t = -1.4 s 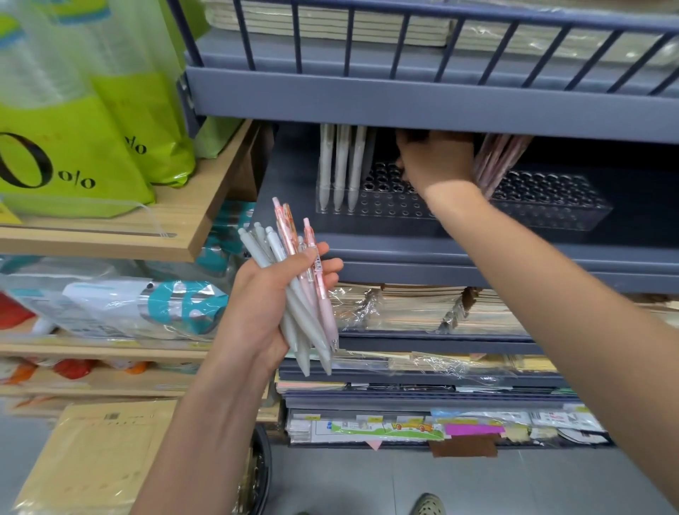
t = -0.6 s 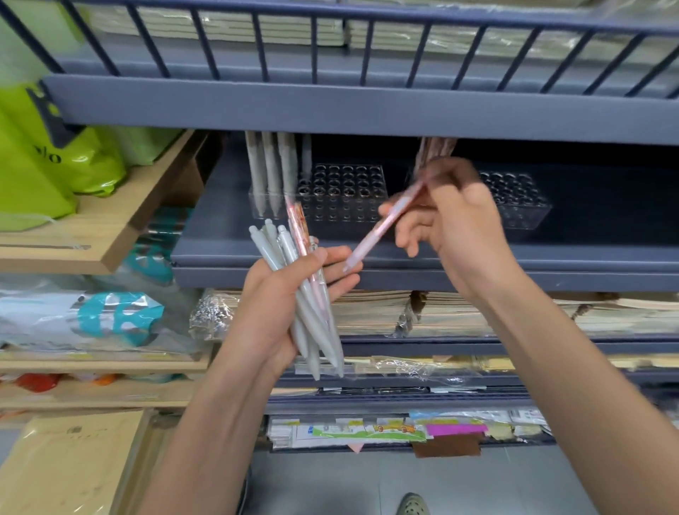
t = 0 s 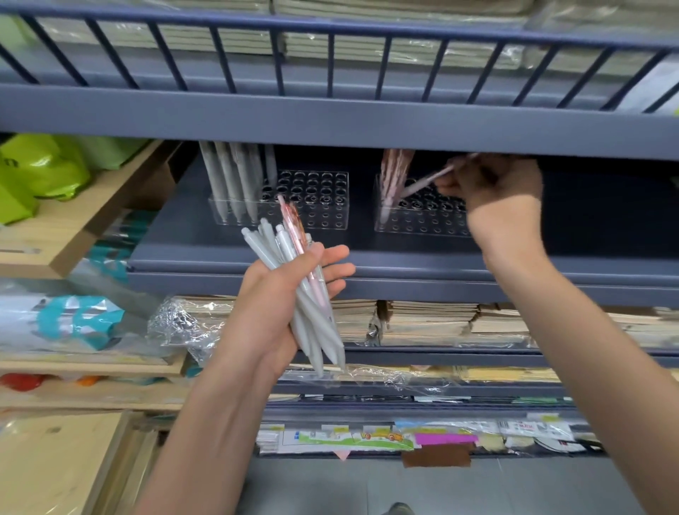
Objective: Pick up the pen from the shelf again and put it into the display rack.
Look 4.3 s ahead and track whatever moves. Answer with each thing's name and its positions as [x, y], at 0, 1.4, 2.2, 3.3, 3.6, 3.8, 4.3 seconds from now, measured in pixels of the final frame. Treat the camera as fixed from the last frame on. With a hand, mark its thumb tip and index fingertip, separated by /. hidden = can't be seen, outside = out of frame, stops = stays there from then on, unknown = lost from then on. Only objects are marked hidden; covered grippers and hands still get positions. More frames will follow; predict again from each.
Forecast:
bunch of gray and pink pens: [300, 289] [249, 300] [187, 301] [165, 314] [151, 318] [163, 320] [238, 309]
gray pen: hidden [287, 318] [256, 204] [254, 171] [244, 165] [244, 165] hidden
pink pen: [308, 263] [266, 270] [200, 267] [189, 269] [182, 275] [201, 279] [311, 229]
left hand: [318, 246]/[326, 247] [289, 271]/[295, 262] [214, 256]/[227, 263] [189, 263]/[199, 279] [175, 270]/[195, 275] [195, 272]/[211, 277] [262, 258]/[265, 273]
right hand: [462, 164]/[461, 163] [290, 242]/[287, 244] [278, 174]/[275, 183] [267, 140]/[278, 138] [284, 139]/[286, 148] [221, 202]/[227, 210] [337, 196]/[332, 202]

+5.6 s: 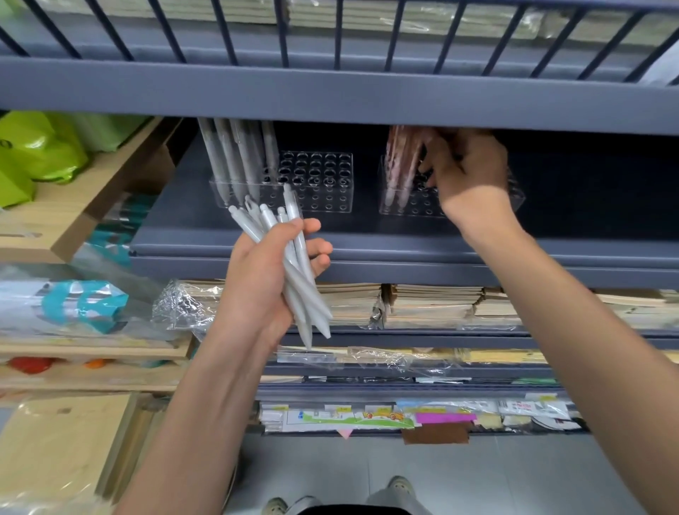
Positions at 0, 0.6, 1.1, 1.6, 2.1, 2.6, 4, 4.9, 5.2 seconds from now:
bunch of gray and pink pens: [285, 268] [274, 269] [234, 287] [196, 302] [180, 290] [175, 300] [220, 281] [203, 280] [190, 288]
gray pen: [298, 239] [293, 242] [261, 268] [247, 218] [294, 143] [270, 151] hidden hidden hidden
gray pen: hidden hidden hidden hidden hidden hidden [254, 266] [279, 144] [269, 153]
left hand: [300, 220]/[310, 222] [293, 222]/[300, 227] [265, 246]/[275, 247] [224, 260]/[241, 259] [198, 240]/[208, 239] [197, 252]/[196, 263] [239, 235]/[265, 240] [213, 228]/[239, 234] [209, 235]/[208, 253]
right hand: [429, 130]/[423, 142] [433, 134]/[435, 141] [258, 205]/[260, 201] [266, 165]/[265, 160] [315, 133]/[311, 130] [275, 116]/[281, 129] [257, 199]/[252, 205] [306, 128]/[292, 132] [267, 123]/[277, 137]

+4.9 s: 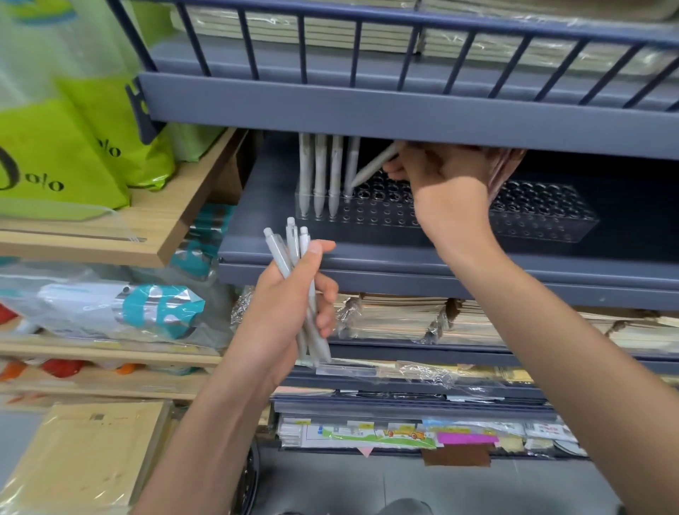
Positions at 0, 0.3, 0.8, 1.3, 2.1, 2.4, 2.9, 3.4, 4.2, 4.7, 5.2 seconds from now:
bunch of gray and pink pens: [300, 289] [290, 296] [269, 310] [267, 306] [341, 293] [344, 296] [322, 299] [296, 292] [304, 288] [306, 284] hidden
gray pen: [380, 161] [357, 169] [354, 174] stops
gray pen: hidden hidden [277, 296] [281, 293] [375, 281] [392, 232] [403, 174] [370, 159] stops
gray pen: hidden hidden hidden hidden hidden hidden hidden [305, 281] [317, 277] [319, 271] [345, 265]
gray pen: hidden hidden hidden hidden hidden hidden hidden [288, 295] [295, 291] [296, 289] [314, 280]
left hand: [316, 239]/[333, 246] [311, 246]/[307, 263] [276, 253]/[299, 273] [280, 265]/[291, 273] [364, 255]/[378, 254] [364, 267]/[383, 272] [339, 253]/[355, 258] [309, 248]/[318, 266] [317, 250]/[327, 258] [314, 259]/[316, 265] [333, 258]/[345, 260]
right hand: [406, 147]/[397, 151] [361, 141]/[365, 155] [352, 157]/[366, 157] [347, 161]/[361, 162] [386, 232]/[384, 238] [409, 198]/[408, 198] [438, 155]/[427, 161] [390, 142]/[386, 146] [378, 152]/[378, 152] [378, 156]/[379, 158] [355, 224]/[348, 231]

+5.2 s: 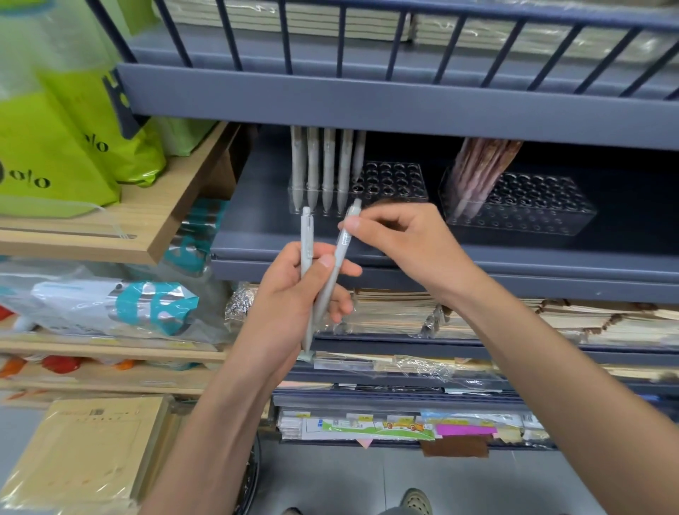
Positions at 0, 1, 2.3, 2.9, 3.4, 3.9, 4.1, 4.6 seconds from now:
gray pen: [337, 260] [359, 160] [356, 158] hidden hidden hidden hidden hidden
gray pen: [307, 276] [295, 250] [399, 159] [361, 160] [359, 165] stops
left hand: [326, 253]/[338, 256] [290, 250]/[306, 249] [328, 266]/[314, 239] [327, 265]/[311, 236] [325, 265]/[310, 237] [325, 268]/[312, 238] [323, 268]/[314, 240] [329, 357]/[344, 364]
right hand: [347, 219]/[340, 226] [370, 139]/[371, 141] [425, 167]/[423, 153] [377, 121]/[381, 128] [362, 141]/[379, 146] [362, 148]/[373, 146] [373, 149]/[377, 146] [520, 383]/[504, 383]

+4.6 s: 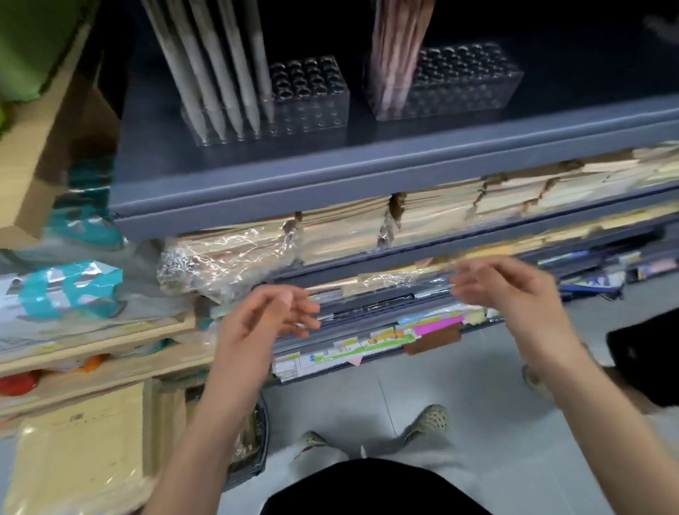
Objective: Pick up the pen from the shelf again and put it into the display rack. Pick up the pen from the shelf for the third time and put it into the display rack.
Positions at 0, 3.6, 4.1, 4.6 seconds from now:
right hand: [474, 264]/[460, 269] outside outside outside

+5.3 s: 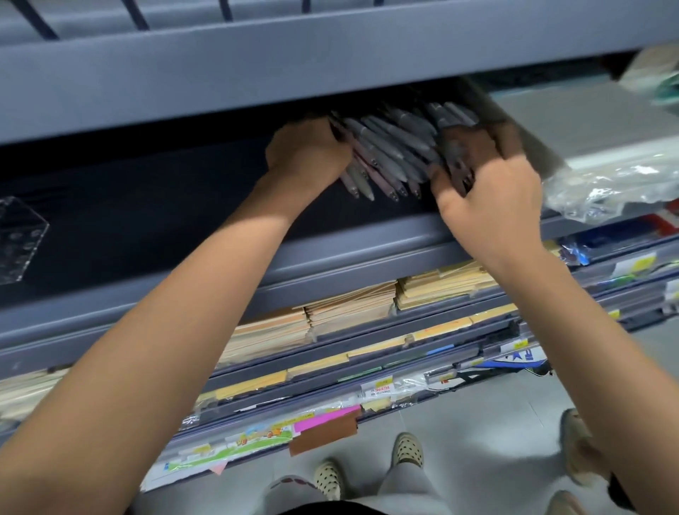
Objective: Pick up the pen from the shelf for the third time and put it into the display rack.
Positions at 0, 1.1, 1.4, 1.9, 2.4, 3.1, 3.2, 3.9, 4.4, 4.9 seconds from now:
bunch of gray and pink pens: [377, 154] [373, 159] [373, 156] [382, 153] [375, 157] [384, 159] [386, 156] [337, 161] [362, 204] [115, 496]
gray pen: hidden hidden hidden [455, 128] [461, 131] [458, 131] [459, 131] [476, 136] [498, 149] [304, 307]
left hand: [344, 132]/[336, 139] [386, 96]/[378, 99] [395, 93]/[364, 117] [434, 133]/[385, 141] [405, 145]/[375, 142] [383, 159]/[388, 179] [368, 164]/[384, 178] [291, 151]/[310, 172] [365, 184]/[371, 190] [156, 446]/[149, 417]
right hand: [440, 168]/[447, 136] [425, 171]/[426, 157] [478, 116]/[463, 117] [466, 136]/[461, 146] [460, 152]/[468, 142] [457, 152]/[455, 145] [460, 152]/[458, 147] [468, 140]/[466, 152] [490, 173]/[494, 183] [312, 362]/[289, 361]

